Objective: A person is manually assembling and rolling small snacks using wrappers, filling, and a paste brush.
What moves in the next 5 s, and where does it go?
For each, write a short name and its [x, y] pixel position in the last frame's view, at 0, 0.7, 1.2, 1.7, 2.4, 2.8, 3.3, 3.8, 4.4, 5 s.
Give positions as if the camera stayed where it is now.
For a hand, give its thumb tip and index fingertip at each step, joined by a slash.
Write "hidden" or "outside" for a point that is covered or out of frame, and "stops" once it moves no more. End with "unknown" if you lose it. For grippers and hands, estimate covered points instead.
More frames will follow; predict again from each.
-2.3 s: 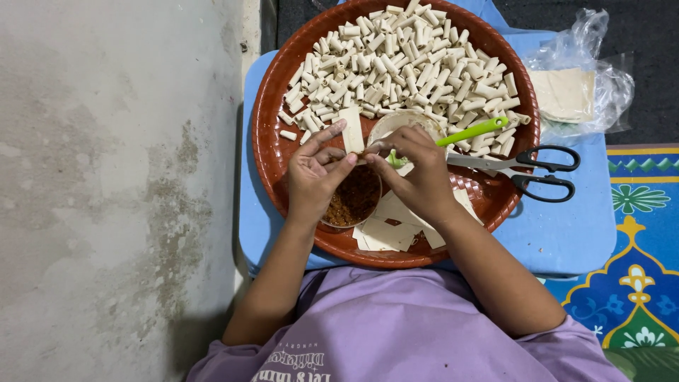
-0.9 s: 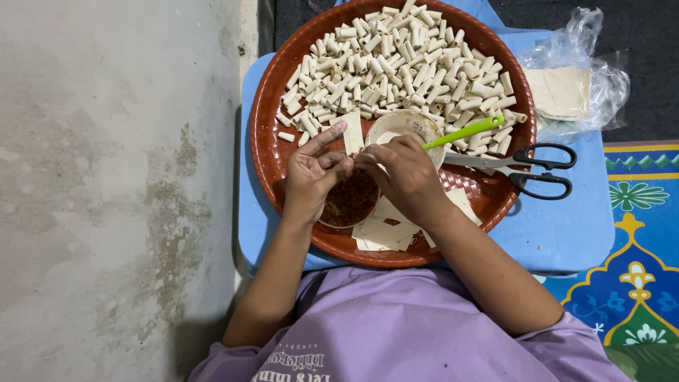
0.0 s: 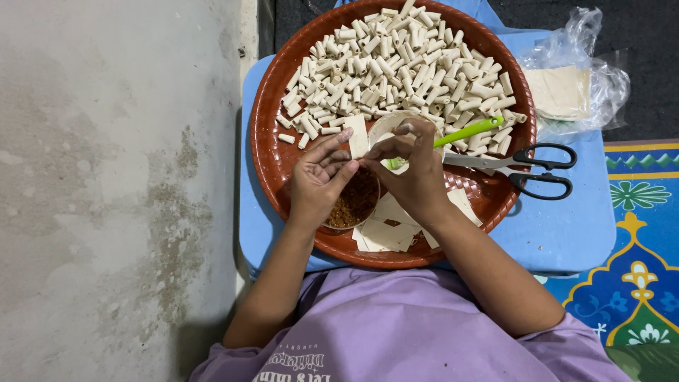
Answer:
left hand: [357, 164]/[347, 134] [343, 154]/[330, 128] [347, 158]/[335, 132] [343, 156]/[336, 133] [358, 165]/[350, 139] [347, 157]/[339, 137] [351, 162]/[343, 139] [355, 162]/[348, 145] [349, 158]/[343, 142] [354, 161]/[347, 146]
right hand: [368, 160]/[399, 132] [417, 124]/[458, 115] [358, 162]/[354, 157] [359, 161]/[362, 153] [369, 160]/[394, 135] [360, 163]/[367, 153] [366, 156]/[385, 146] [367, 157]/[397, 132] [361, 159]/[369, 150] [366, 158]/[394, 134]

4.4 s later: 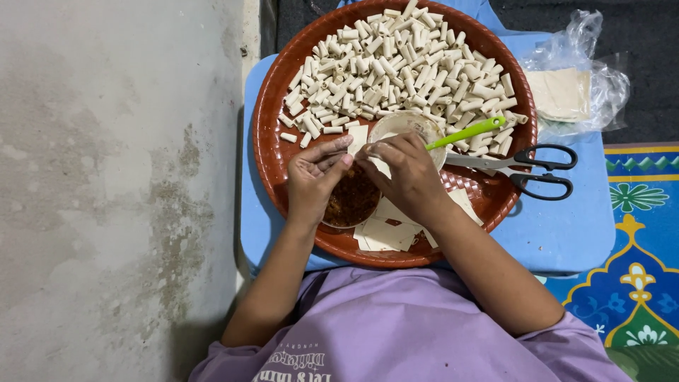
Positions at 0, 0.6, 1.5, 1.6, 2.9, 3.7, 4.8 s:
small pale pastry wrapper: [358, 141] [362, 143] [353, 143] [354, 144] [354, 145] [378, 116] [392, 139]
green paste brush: [449, 139] [449, 139] [449, 139] [449, 139] [449, 139] [442, 137] [494, 142]
left hand: [351, 157]/[345, 141] [356, 160]/[349, 146] [342, 150]/[322, 124] [342, 151]/[322, 123] [341, 146]/[305, 116] [363, 114]/[330, 79] [383, 138]/[358, 105]
right hand: [363, 158]/[371, 149] [368, 157]/[397, 134] [358, 165]/[369, 146] [359, 166]/[371, 142] [445, 130]/[519, 106] [464, 125]/[457, 123] [551, 143]/[540, 133]

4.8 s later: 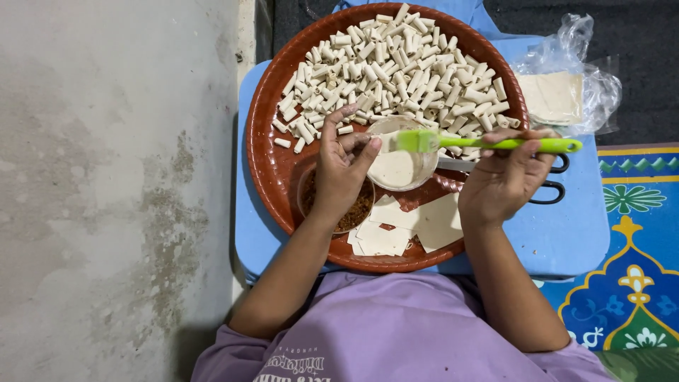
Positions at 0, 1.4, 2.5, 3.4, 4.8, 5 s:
green paste brush: [487, 143] [446, 138] stops
left hand: [377, 139]/[352, 107] [372, 138]/[343, 109] [380, 147]/[348, 111] [387, 150]/[351, 107] [393, 156]/[351, 112] [389, 151]/[347, 111]
right hand: [544, 144]/[532, 134] [460, 128]/[511, 106] [395, 152]/[401, 150] [413, 162]/[402, 146] [403, 144]/[413, 146] [399, 152]/[405, 146]

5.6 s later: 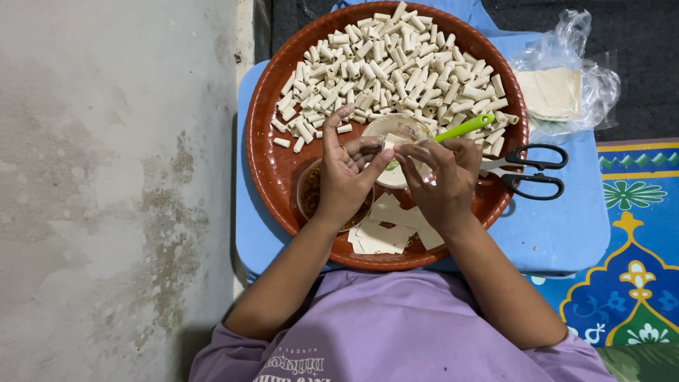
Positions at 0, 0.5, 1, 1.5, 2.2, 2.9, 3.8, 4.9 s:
left hand: [389, 155]/[345, 113] [389, 152]/[343, 114] [395, 158]/[348, 109] [398, 162]/[356, 112] [393, 160]/[366, 113] [398, 158]/[360, 115] [393, 156]/[391, 152] [394, 161]/[388, 148]
right hand: [401, 146]/[416, 142] [397, 162]/[399, 138] [390, 160]/[393, 147] [388, 164]/[393, 150] [393, 158]/[401, 144] [402, 153]/[410, 148] [405, 152]/[413, 148] [525, 175]/[557, 130]

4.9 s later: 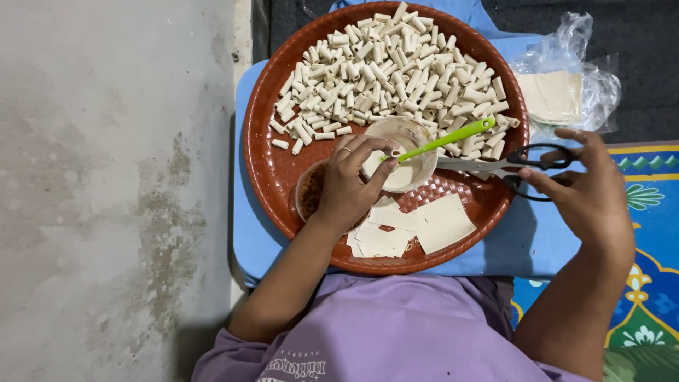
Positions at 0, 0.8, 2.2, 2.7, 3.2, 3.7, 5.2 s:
black-handled scissors: [503, 169] [486, 172] [537, 186] [540, 187] [573, 156] [568, 153] [530, 177]
left hand: [396, 162]/[390, 150] [394, 160]/[394, 152] [397, 165]/[398, 152] [398, 161]/[402, 153] [398, 166]/[399, 154] [398, 166]/[398, 155] [400, 163]/[404, 156]
right hand: [526, 177]/[559, 133] [453, 167]/[453, 153] [484, 186]/[532, 174] [495, 173]/[527, 173] [575, 153]/[567, 132] [616, 176]/[540, 175] [505, 174]/[495, 169]

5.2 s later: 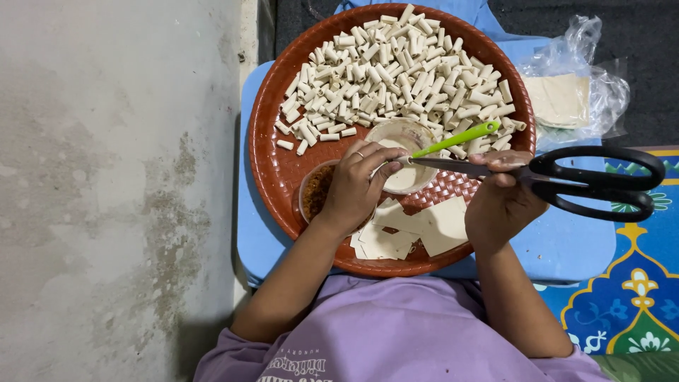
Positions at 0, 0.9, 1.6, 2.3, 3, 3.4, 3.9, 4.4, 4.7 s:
right hand: [505, 172]/[496, 168] [505, 166]/[494, 167] [508, 170]/[500, 165] [502, 162]/[490, 163] [507, 156]/[488, 152] [523, 167]/[514, 165] [526, 176]/[509, 171] [533, 175]/[514, 164] [534, 177]/[515, 166]

